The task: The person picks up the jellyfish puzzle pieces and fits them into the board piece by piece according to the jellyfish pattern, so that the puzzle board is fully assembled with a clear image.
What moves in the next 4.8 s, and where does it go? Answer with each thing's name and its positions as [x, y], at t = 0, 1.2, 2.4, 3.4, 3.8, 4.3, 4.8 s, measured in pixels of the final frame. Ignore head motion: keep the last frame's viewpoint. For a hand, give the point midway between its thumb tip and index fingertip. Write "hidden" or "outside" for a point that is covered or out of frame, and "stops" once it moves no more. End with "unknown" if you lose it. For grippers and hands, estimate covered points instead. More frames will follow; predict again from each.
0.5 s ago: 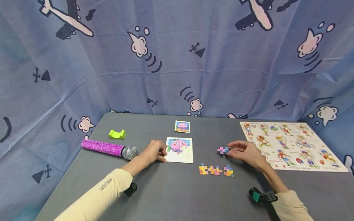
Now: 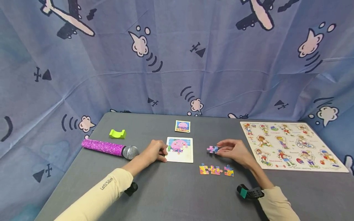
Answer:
pink and blue jigsaw piece: [213, 149] [188, 148] stops
yellow and orange corner jigsaw piece: [204, 169] [204, 169] [204, 169] [204, 169] [204, 169] [203, 169] [201, 159]
right hand: [223, 149] [196, 147] [195, 146] [200, 147] [211, 158] [211, 167] [210, 159]

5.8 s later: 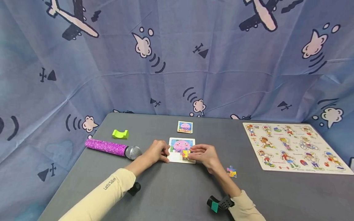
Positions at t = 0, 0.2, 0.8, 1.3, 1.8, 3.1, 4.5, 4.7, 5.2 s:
yellow and orange corner jigsaw piece: [186, 153] [182, 154] [174, 155] stops
pink and yellow edge jigsaw piece: [218, 171] [218, 171] [218, 171] [218, 171] [218, 171] [218, 171] [214, 166] [211, 163] [198, 158]
right hand: [196, 152] [191, 152] [183, 155] [182, 154] [179, 154] [191, 152] [223, 166] [221, 162] [208, 157]

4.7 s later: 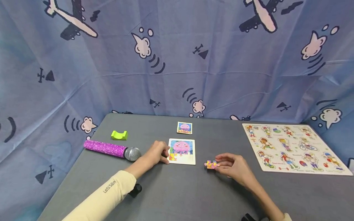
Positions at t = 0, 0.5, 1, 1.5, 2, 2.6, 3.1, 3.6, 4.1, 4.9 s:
pink and yellow edge jigsaw piece: [212, 165] [199, 159] [186, 157] [181, 156] stops
blue, pink and yellow corner jigsaw piece: [231, 173] [231, 173] [231, 173] [231, 173] [231, 173] [231, 173] [231, 173] [231, 173] [214, 169] [199, 159]
right hand: [221, 163] [208, 158] [195, 155] [190, 155] [189, 156] [193, 152] [226, 166] [237, 171] [222, 167] [206, 157]

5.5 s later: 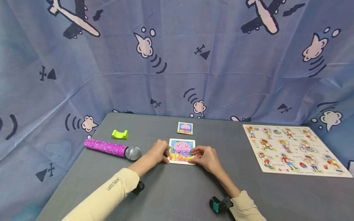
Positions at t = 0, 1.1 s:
right hand: [196, 157] [201, 150]

